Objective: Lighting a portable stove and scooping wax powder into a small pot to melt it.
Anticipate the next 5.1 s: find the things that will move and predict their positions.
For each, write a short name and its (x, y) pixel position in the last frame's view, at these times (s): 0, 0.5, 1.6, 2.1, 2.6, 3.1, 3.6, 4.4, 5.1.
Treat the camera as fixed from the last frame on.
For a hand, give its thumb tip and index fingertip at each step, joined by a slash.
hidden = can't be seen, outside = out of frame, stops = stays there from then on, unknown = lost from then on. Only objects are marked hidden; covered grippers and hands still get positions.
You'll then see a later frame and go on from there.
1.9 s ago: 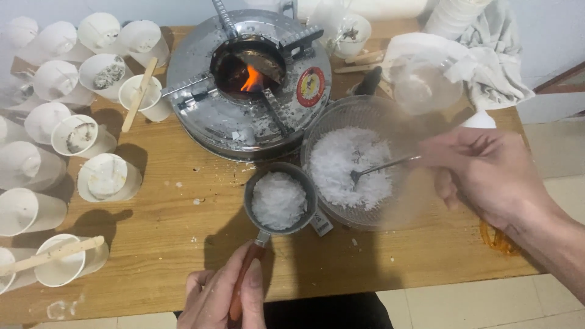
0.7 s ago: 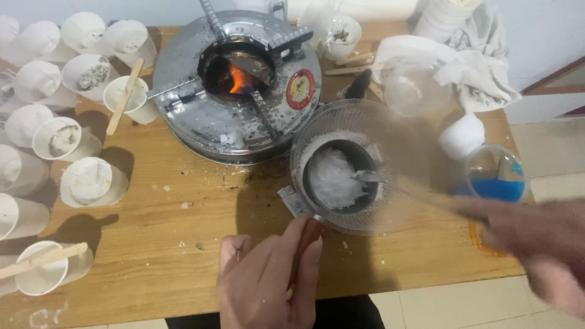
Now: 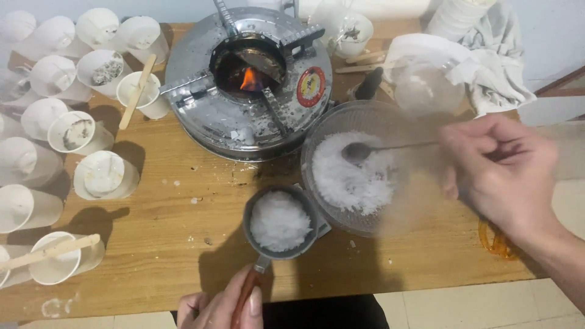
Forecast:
small metal pot with wooden handle: (280, 222) (282, 216) (301, 192) (361, 181) (282, 209) (282, 215) (269, 217) (291, 226) (290, 220)
long metal spoon: (391, 147) (375, 167) (423, 141) (421, 202) (411, 150) (380, 179) (376, 138) (399, 159) (386, 177)
left hand: (250, 292)/(255, 264) (256, 283)/(257, 258) (271, 260)/(273, 238) (325, 244)/(324, 219) (249, 280)/(258, 256) (256, 273)/(259, 251) (242, 278)/(245, 257) (262, 286)/(272, 266) (263, 278)/(274, 262)
right hand: (443, 135)/(444, 144) (415, 151)/(414, 166) (486, 116)/(480, 132) (499, 250)/(468, 225) (476, 134)/(482, 146) (424, 161)/(417, 166) (429, 131)/(419, 137) (449, 157)/(450, 161) (430, 162)/(422, 167)

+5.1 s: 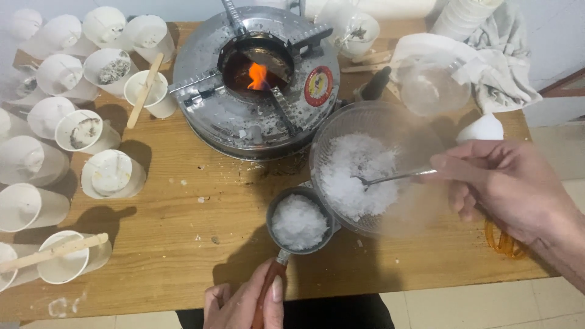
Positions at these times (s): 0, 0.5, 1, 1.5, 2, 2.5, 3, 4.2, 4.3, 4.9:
small metal pot with wooden handle: (300, 220) (272, 200) (375, 180) (365, 183) (282, 219) (291, 216) (303, 194) (247, 48) stops
long metal spoon: (395, 177) (404, 167) (442, 153) (415, 199) (415, 177) (375, 177) (426, 150) (290, 44) (282, 52) (292, 56)
left hand: (275, 278)/(284, 262) (246, 272)/(255, 250) (352, 237)/(345, 219) (336, 241)/(336, 222) (257, 281)/(257, 259) (264, 276)/(270, 257) (276, 268)/(279, 240) (227, 109)/(218, 100) (230, 108)/(218, 102) (225, 99)/(211, 125)
right hand: (440, 163)/(431, 167) (458, 152)/(457, 161) (516, 129)/(519, 148) (510, 320)/(501, 267) (466, 160)/(464, 165) (418, 156)/(410, 166) (489, 121)/(485, 137) (335, 26)/(332, 17) (315, 37)/(314, 23) (330, 35)/(338, 28)

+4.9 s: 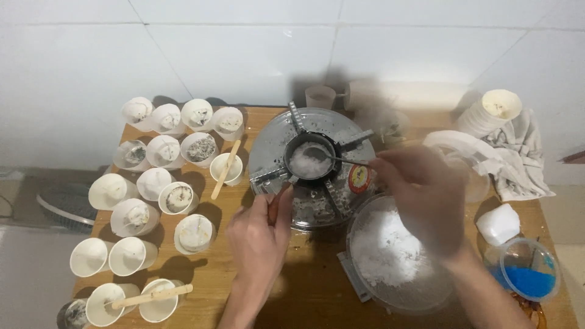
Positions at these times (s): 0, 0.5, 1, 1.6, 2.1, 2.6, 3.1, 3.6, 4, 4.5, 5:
long metal spoon: (340, 160) (341, 174) stops
clear plastic bowl of wax powder: (404, 253) (404, 253) (426, 253) (449, 243) stops
right hand: (374, 164)/(380, 157) (404, 205)/(403, 197) (473, 239)/(476, 226) (378, 191)/(367, 126) (382, 195)/(357, 125) (379, 170)/(389, 154) (325, 220)/(386, 190) (325, 212)/(390, 219) (328, 211)/(377, 215) (351, 200)/(382, 197) (337, 250)/(337, 260)

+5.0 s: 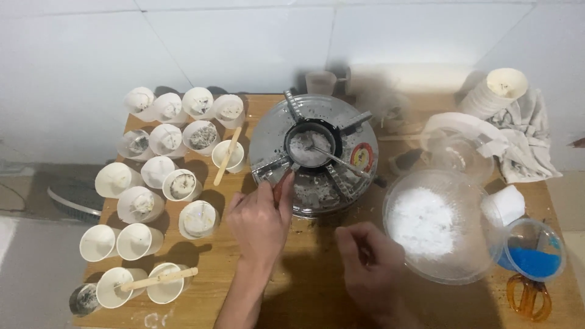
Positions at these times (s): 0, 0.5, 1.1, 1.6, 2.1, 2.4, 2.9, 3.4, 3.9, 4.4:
long metal spoon: (337, 160) (337, 160) (334, 145) (325, 132) (349, 134) (357, 135) (356, 144) (377, 139) (357, 129) (347, 132)
left hand: (292, 176)/(273, 205) (277, 176)/(277, 204) (269, 178)/(278, 202) (271, 171)/(277, 191) (266, 169)/(275, 193) (263, 168)/(274, 193) (258, 167)/(268, 198) stops
right hand: (339, 231)/(340, 242) (355, 191)/(377, 169) (353, 156)/(356, 151) (334, 136)/(330, 131) (351, 145)/(346, 143) (354, 160)/(352, 154) (376, 169)/(361, 165) (393, 164)/(387, 160) (372, 151)/(370, 145) (363, 160)/(360, 153)

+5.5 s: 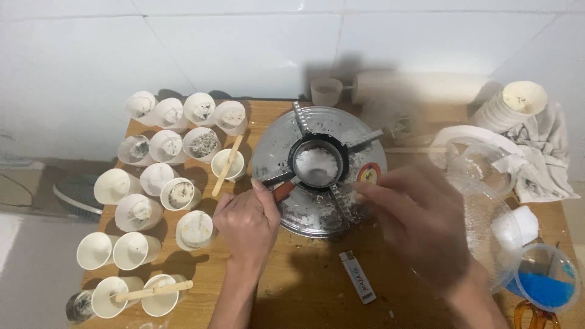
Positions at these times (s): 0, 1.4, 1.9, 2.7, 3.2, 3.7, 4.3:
long metal spoon: (336, 183) (333, 174) (342, 172) (339, 178) (336, 174) (337, 172) (340, 162)

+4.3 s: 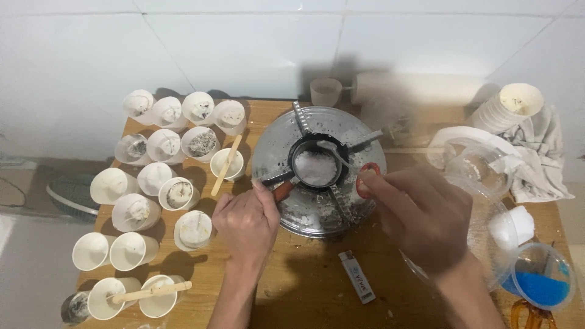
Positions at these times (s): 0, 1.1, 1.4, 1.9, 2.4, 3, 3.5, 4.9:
long metal spoon: (343, 161) (324, 181) (327, 181) (334, 177) (335, 172) (338, 172) (335, 179) (340, 169)
right hand: (369, 180)/(361, 179) (349, 197)/(341, 192) (362, 196)/(345, 193) (357, 190)/(351, 189) (353, 186)/(352, 184) (354, 187)/(351, 185) (352, 189)/(350, 187) (361, 184)/(356, 181)

